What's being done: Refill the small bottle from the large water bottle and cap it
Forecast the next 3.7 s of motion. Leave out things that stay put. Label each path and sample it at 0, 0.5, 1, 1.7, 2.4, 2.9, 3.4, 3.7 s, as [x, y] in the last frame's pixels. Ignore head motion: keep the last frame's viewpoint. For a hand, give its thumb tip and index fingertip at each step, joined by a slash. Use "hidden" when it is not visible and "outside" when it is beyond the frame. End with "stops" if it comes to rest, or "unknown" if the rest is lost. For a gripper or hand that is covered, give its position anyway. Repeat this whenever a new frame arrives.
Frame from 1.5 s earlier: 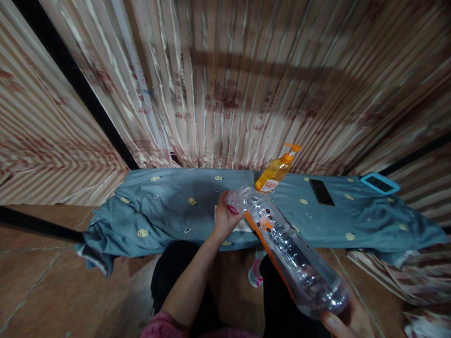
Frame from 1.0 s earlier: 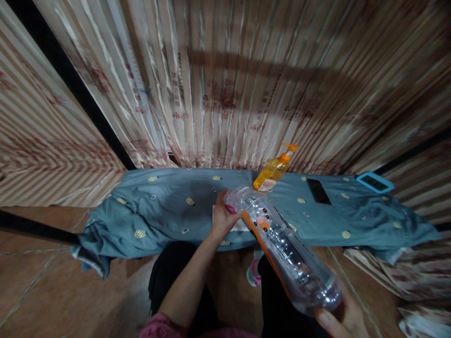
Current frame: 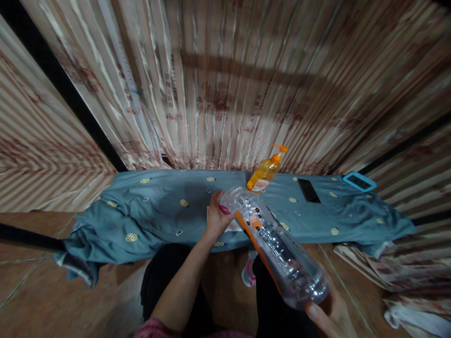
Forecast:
right hand: [305, 296]/[294, 254] [310, 300]/[294, 254] [305, 304]/[290, 259] [306, 292]/[298, 254] [304, 299]/[298, 253] [305, 293]/[297, 259] stops

